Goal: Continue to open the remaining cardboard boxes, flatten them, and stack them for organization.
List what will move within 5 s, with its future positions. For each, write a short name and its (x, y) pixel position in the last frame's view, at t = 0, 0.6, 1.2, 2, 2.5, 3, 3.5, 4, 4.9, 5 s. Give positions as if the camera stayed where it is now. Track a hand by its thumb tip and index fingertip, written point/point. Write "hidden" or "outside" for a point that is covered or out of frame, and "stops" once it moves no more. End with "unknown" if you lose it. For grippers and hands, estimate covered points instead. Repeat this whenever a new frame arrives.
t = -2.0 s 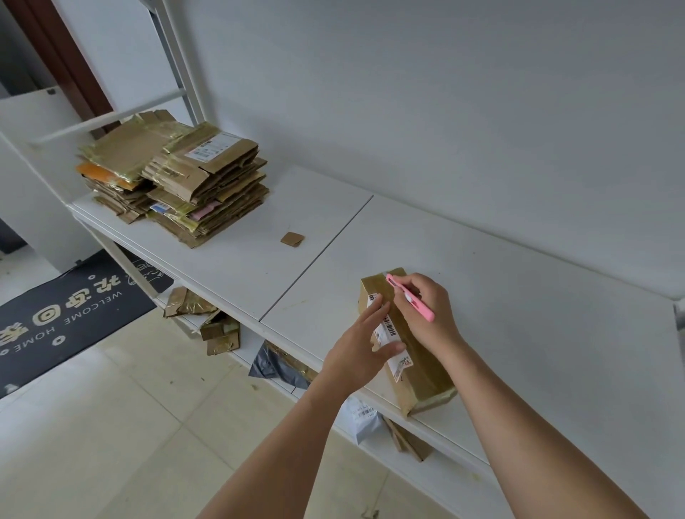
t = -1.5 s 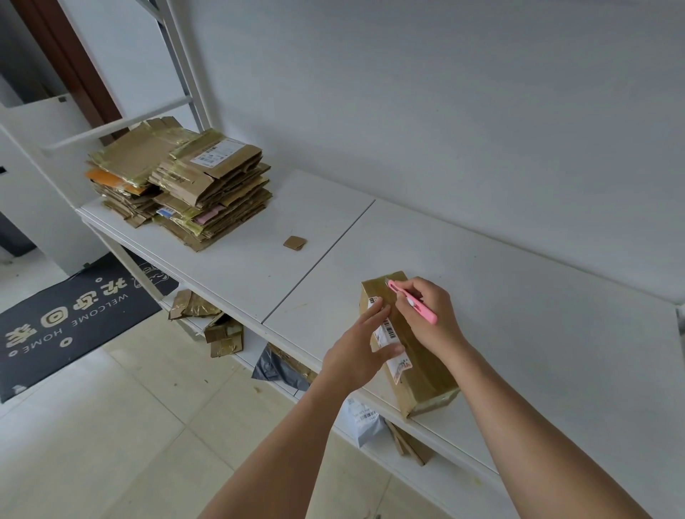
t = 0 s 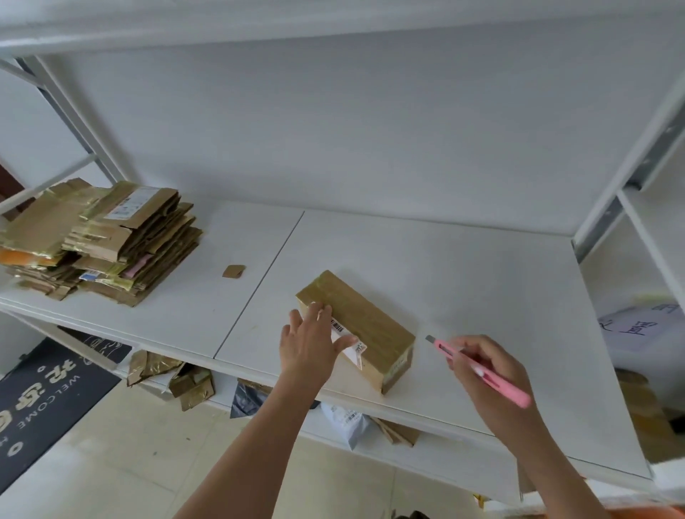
brown cardboard box with white shipping label: (355, 330) (358, 325) (358, 325) (355, 320) (358, 326) (323, 333) stops
pink utility knife: (482, 372) (490, 347) (481, 352) (482, 389) (460, 342) (403, 334) (422, 343) (412, 343) (413, 374) (416, 378)
left hand: (355, 331)/(327, 302) (371, 337)/(358, 296) (370, 335)/(357, 296) (370, 332)/(354, 294) (367, 325)/(338, 296) (321, 316)/(285, 312) (334, 318)/(331, 292) (354, 344)/(331, 292) stops
right hand: (452, 360)/(448, 351) (445, 336)/(441, 335) (441, 343)/(437, 344) (440, 377)/(438, 380) (425, 329)/(426, 332) (395, 326)/(393, 328) (408, 337)/(405, 337) (405, 339)/(400, 339) (402, 368)/(399, 373) (404, 371)/(402, 380)

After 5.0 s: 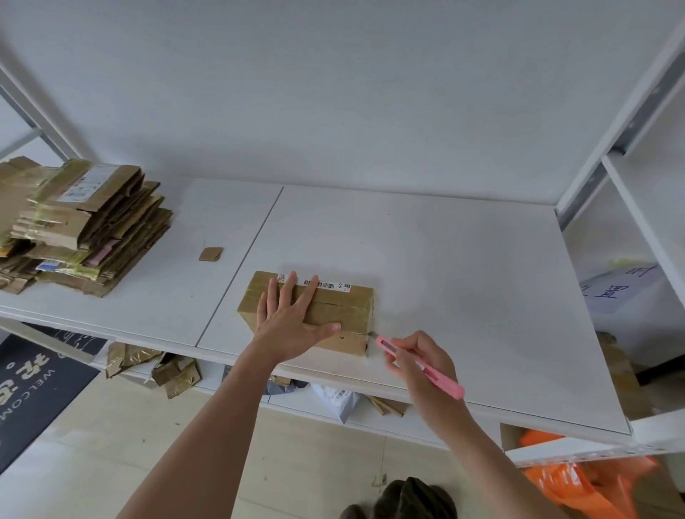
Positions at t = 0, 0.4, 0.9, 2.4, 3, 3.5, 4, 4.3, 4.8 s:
brown cardboard box with white shipping label: (310, 311) (309, 316) (297, 328) (307, 282) (318, 285) (311, 290) (327, 290) stops
pink utility knife: (421, 367) (432, 341) (431, 327) stops
left hand: (340, 322)/(314, 273) (335, 311)/(316, 275) (289, 313)/(251, 313) (279, 278)/(272, 237) (297, 292)/(283, 245) (282, 297)/(262, 250) (313, 283)/(284, 243) (305, 288)/(300, 237) (313, 262)/(313, 253)
right hand: (396, 349)/(394, 359) (454, 358)/(434, 332) (314, 309)/(326, 303) (313, 287)/(327, 250) (330, 260)/(351, 250) (344, 266)/(330, 246) (335, 259)/(348, 243) (356, 255)/(355, 238) (337, 258)/(367, 215)

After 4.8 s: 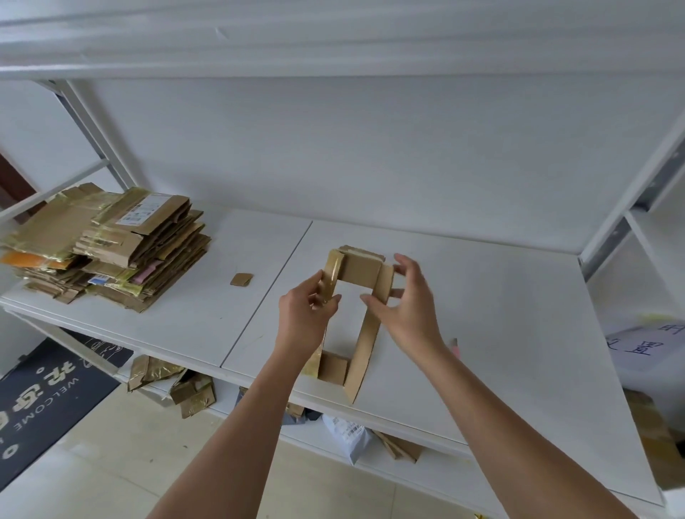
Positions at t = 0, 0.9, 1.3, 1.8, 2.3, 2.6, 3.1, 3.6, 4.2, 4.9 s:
brown cardboard box with white shipping label: (350, 320) (321, 300) (314, 307) (328, 340) (318, 348) (331, 373) (339, 375) (337, 379) (260, 339) (86, 274)
left hand: (339, 295)/(340, 287) (321, 349)/(293, 285) (294, 318)/(228, 300) (290, 347)/(271, 339) (248, 375)/(261, 356) (269, 381)/(272, 392) (300, 376)/(284, 349) (295, 378)/(258, 357) (199, 366)/(200, 366) (33, 326)/(36, 325)
right hand: (361, 294)/(391, 256) (357, 315)/(358, 307) (381, 297)/(353, 282) (357, 344)/(398, 298) (386, 367)/(361, 333) (371, 366)/(363, 355) (351, 369)/(363, 362) (351, 375)/(357, 341) (282, 351)/(311, 303) (102, 289)/(125, 244)

